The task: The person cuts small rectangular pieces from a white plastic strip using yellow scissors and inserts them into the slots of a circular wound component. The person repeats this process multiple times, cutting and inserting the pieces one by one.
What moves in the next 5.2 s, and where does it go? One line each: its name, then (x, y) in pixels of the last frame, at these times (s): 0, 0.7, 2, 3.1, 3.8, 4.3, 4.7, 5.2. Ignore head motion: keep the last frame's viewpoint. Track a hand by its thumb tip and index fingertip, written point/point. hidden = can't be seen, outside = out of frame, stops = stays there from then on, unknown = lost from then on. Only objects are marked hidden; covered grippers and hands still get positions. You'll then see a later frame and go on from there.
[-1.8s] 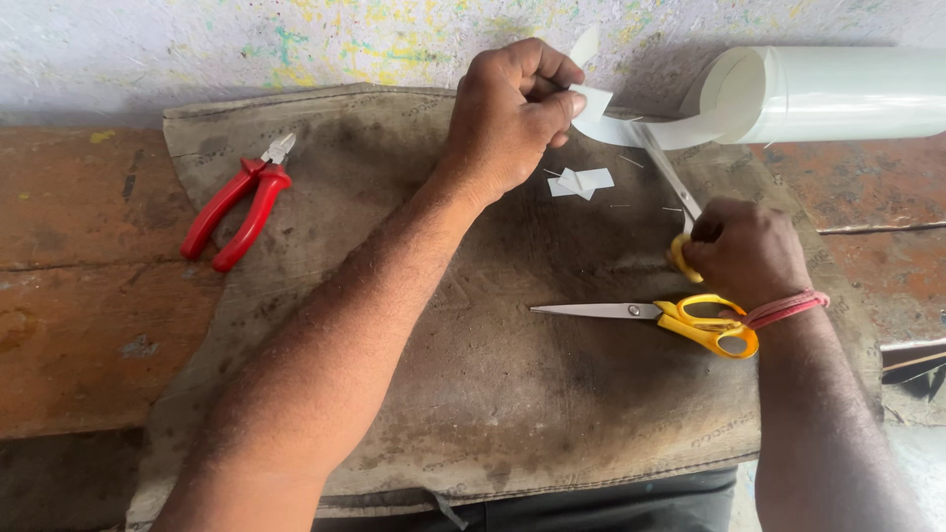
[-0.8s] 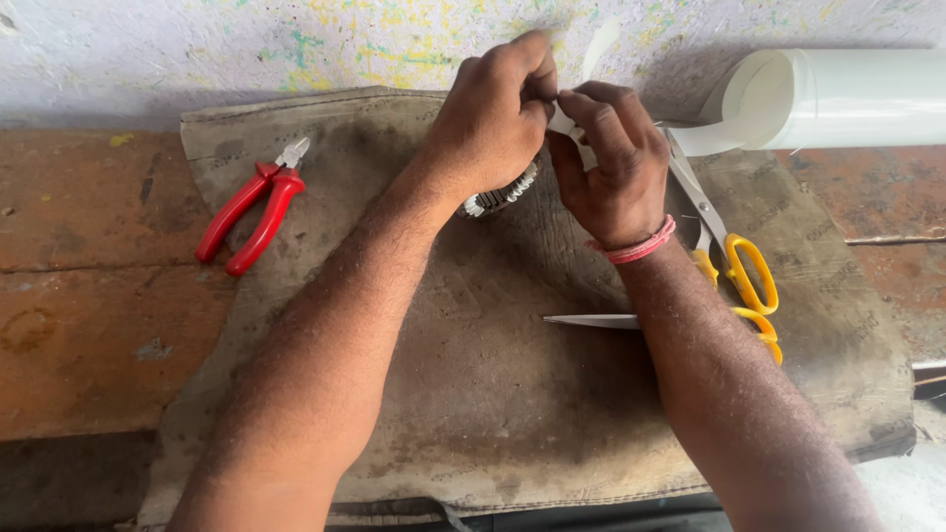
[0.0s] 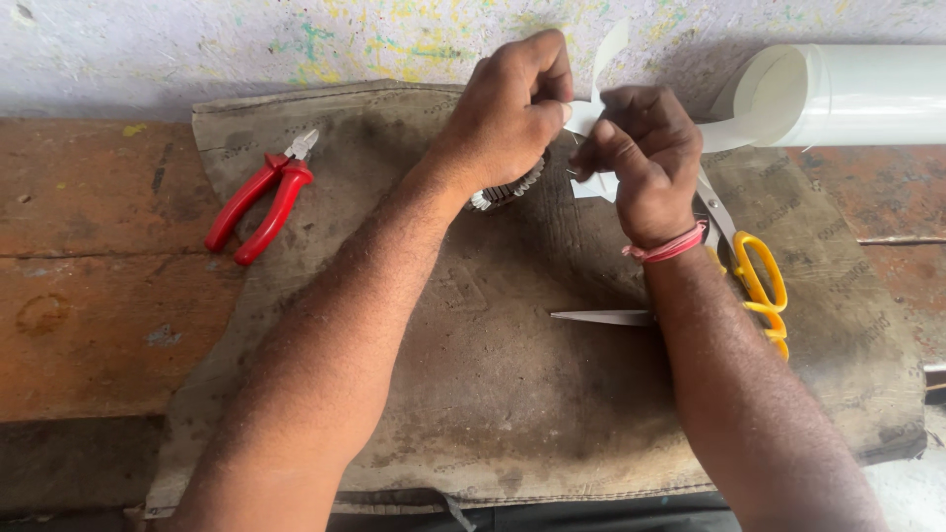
circular slotted metal stator: (511, 182) hidden (511, 177) (526, 156) stops
small white plastic piece: (582, 117) (587, 128) (585, 134) (544, 181) (539, 184) (539, 186) (543, 185) (547, 183)
left hand: (560, 105)/(556, 99) (563, 114)/(563, 119) (562, 129)/(521, 128) (526, 90)/(512, 127) (532, 95)/(512, 135) stops
right hand: (598, 127)/(609, 102) (577, 148)/(597, 124) (581, 147)/(593, 132) (543, 184)/(552, 181) (541, 183)/(546, 184) (538, 192)/(536, 176) (540, 191)/(546, 184) (532, 202)/(556, 176)

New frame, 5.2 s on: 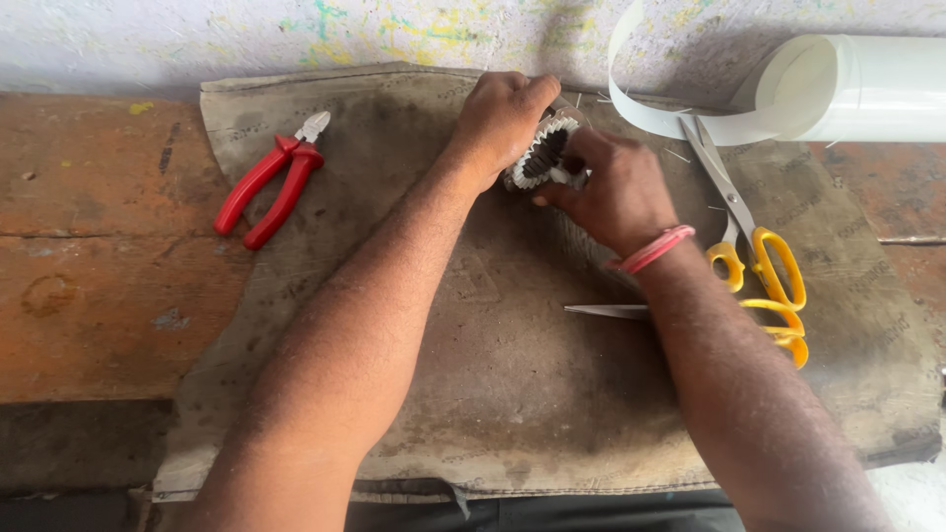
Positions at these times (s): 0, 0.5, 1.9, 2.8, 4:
right hand: (544, 194)/(569, 168) (569, 181)/(575, 178) (556, 173)/(596, 109) (553, 176)/(572, 92) (554, 174)/(572, 103)

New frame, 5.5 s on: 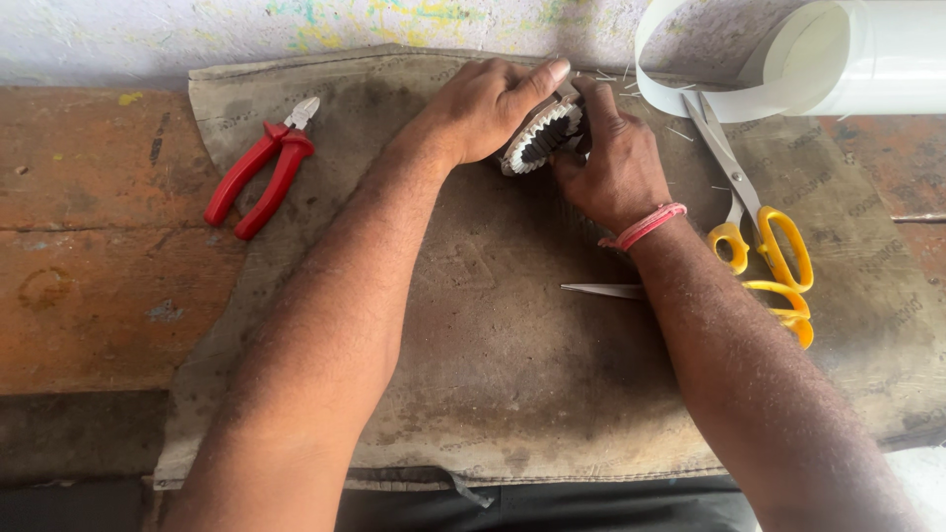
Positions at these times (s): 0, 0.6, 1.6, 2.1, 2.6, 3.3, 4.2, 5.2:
smaller yellow-handled scissors: (637, 291) (637, 291) (631, 215) (608, 220) (596, 232) (624, 236) (597, 234) (579, 246)
left hand: (560, 69)/(541, 119) (560, 69)/(520, 114) (537, 53)/(543, 106) (544, 55)/(538, 121) (558, 68)/(539, 79) (572, 144)/(539, 86) (556, 58)/(504, 107) (553, 73)/(516, 113)
right hand: (560, 156)/(575, 83) (610, 152)/(636, 118) (611, 203)/(586, 167) (589, 196)/(567, 167) (576, 205)/(563, 172) (600, 222)/(592, 196) (573, 224)/(560, 186) (555, 221)/(537, 176)

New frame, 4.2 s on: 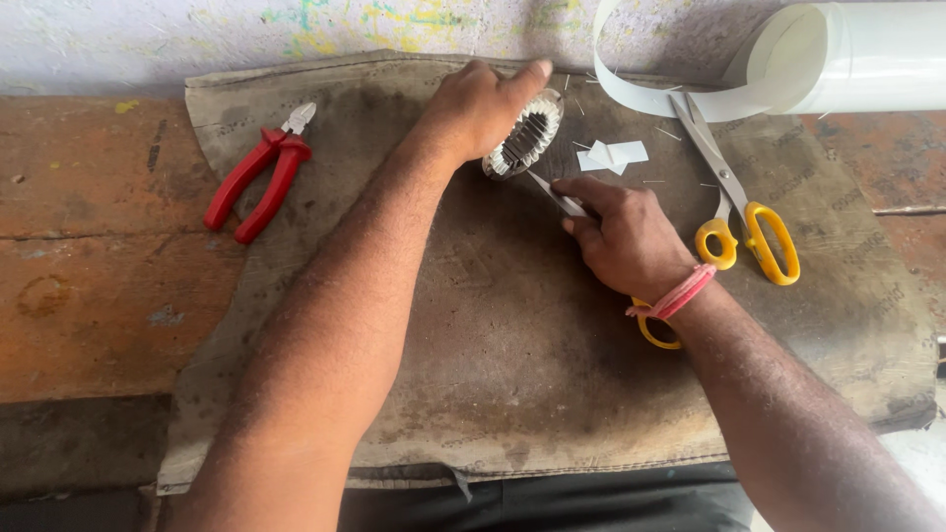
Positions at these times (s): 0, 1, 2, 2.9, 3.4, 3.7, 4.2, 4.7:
smaller yellow-handled scissors: (594, 229) (576, 242) (581, 237) (772, 215) (757, 183) stops
circular slotted metal stator: (525, 136) (527, 139) (525, 141) (522, 143) (537, 151) (535, 152) (530, 153) (511, 142)
left hand: (551, 58)/(500, 107) (548, 73)/(512, 113) (550, 75)/(507, 110) (566, 91)/(527, 88) (564, 119)/(559, 115) (539, 122)/(558, 127) (563, 121)/(480, 41) (556, 94)/(504, 50)
right hand: (570, 221)/(557, 183) (552, 218)/(534, 174) (551, 213)/(532, 180) (689, 190)/(683, 147) (602, 164)/(612, 134) (619, 161)/(631, 136) (620, 167)/(642, 148) (605, 158)/(635, 144)

